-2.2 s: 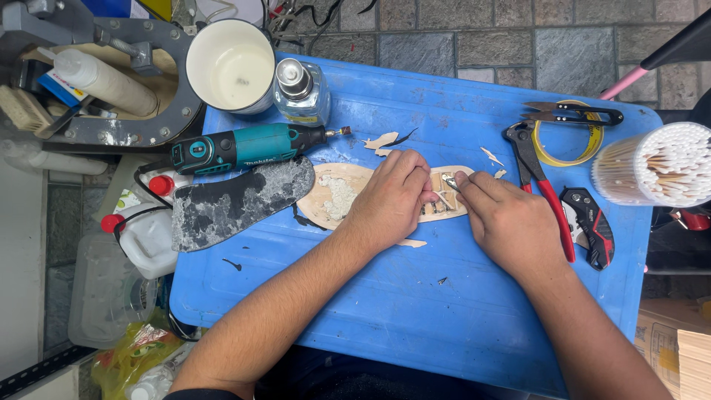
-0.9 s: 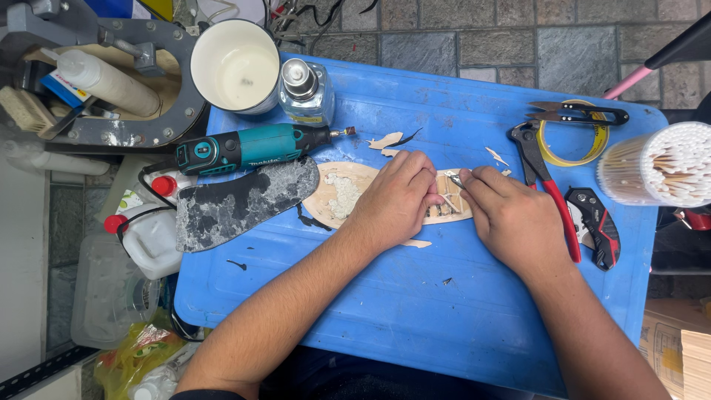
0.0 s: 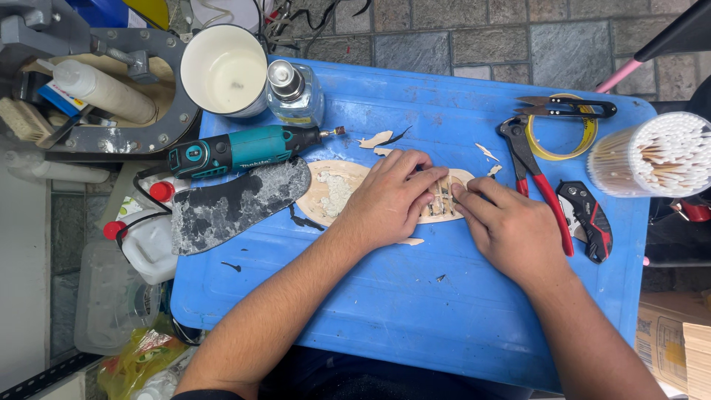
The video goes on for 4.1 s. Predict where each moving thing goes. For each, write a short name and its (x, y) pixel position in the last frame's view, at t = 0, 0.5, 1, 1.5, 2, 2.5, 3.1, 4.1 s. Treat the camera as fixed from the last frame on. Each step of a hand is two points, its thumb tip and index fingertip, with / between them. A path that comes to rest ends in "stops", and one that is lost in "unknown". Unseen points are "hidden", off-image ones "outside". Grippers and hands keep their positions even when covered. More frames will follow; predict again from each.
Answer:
small metal nippers with red and black handles: (460, 200) (463, 205) (464, 207) (477, 219) (468, 200) (467, 206) (464, 213) (474, 226)
left hand: (432, 197)/(443, 173) (434, 187)/(432, 181) (430, 184)/(430, 180) (431, 186)/(430, 182) (435, 190)/(429, 185) (438, 190)/(430, 185) (433, 182)/(429, 180) (437, 188)/(437, 183)
right hand: (461, 209)/(457, 193) (460, 212)/(461, 195) (470, 221)/(463, 202) (476, 229)/(475, 210) (465, 207)/(475, 202) (462, 213)/(472, 206) (464, 226)/(471, 215) (469, 235)/(477, 220)

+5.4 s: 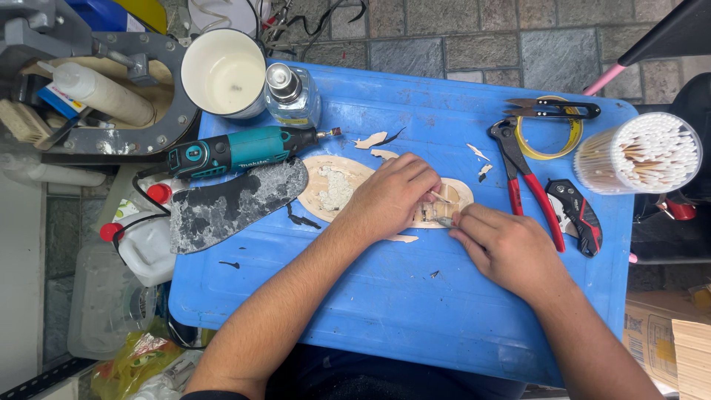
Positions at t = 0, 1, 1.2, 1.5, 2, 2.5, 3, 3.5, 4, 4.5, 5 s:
small metal nippers with red and black handles: (455, 224) (487, 196) (485, 197) (482, 193) (458, 200) (456, 193) (452, 189) (447, 198) (447, 194) (446, 200) (452, 193)
wooden cotton swab: (440, 197) (435, 189) (434, 188) (432, 185) (425, 186) (424, 171) (422, 171) (415, 177) (411, 182) (401, 184) (394, 223)
left hand: (433, 198)/(432, 190) (463, 226)/(432, 201) (449, 202)/(431, 192) (435, 191)/(420, 190) (428, 192)/(419, 192) (426, 175)/(417, 179) (425, 176)/(417, 179) (421, 181)/(409, 184) (417, 191)/(400, 191) (401, 194)/(376, 195) (398, 235)/(379, 225)
right hand: (453, 238)/(460, 226) (459, 196)/(467, 183) (460, 197)/(473, 183) (456, 194)/(476, 181) (455, 209)/(460, 192) (453, 200)/(460, 189) (448, 196)/(455, 187) (444, 205)/(448, 192) (443, 199)/(450, 191) (443, 207)/(451, 196) (446, 202)/(454, 190)

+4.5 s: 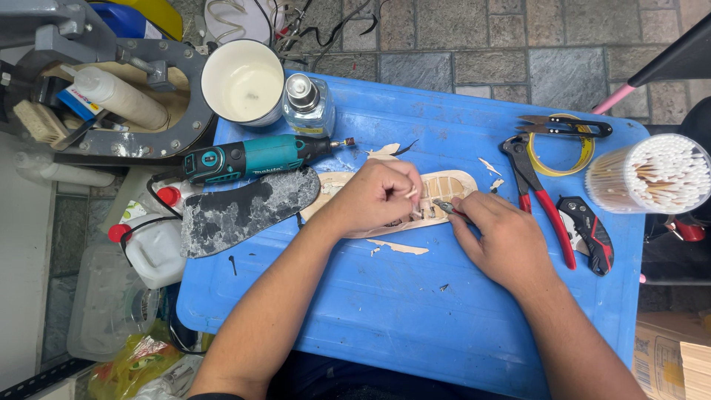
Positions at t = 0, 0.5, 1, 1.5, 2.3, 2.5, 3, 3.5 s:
small metal nippers with red and black handles: (454, 212) (459, 205) (469, 200) (468, 201) (467, 204) (472, 203) (454, 206) (452, 205)
wooden cotton swab: (410, 194) (401, 232) (399, 235) (397, 238) (298, 247) stops
left hand: (410, 204)/(386, 204) (405, 244)/(387, 233) (442, 216)/(430, 206) (414, 260)/(409, 250) (411, 245)/(391, 185) (421, 240)/(414, 179) (425, 250)/(422, 184) (428, 249)/(422, 186)
right hand: (451, 219)/(459, 208) (454, 214)/(462, 203) (457, 205)/(467, 194) (449, 210)/(472, 197) (459, 210)/(468, 194) (463, 210)/(469, 196) (453, 214)/(455, 199) (449, 214)/(456, 203)

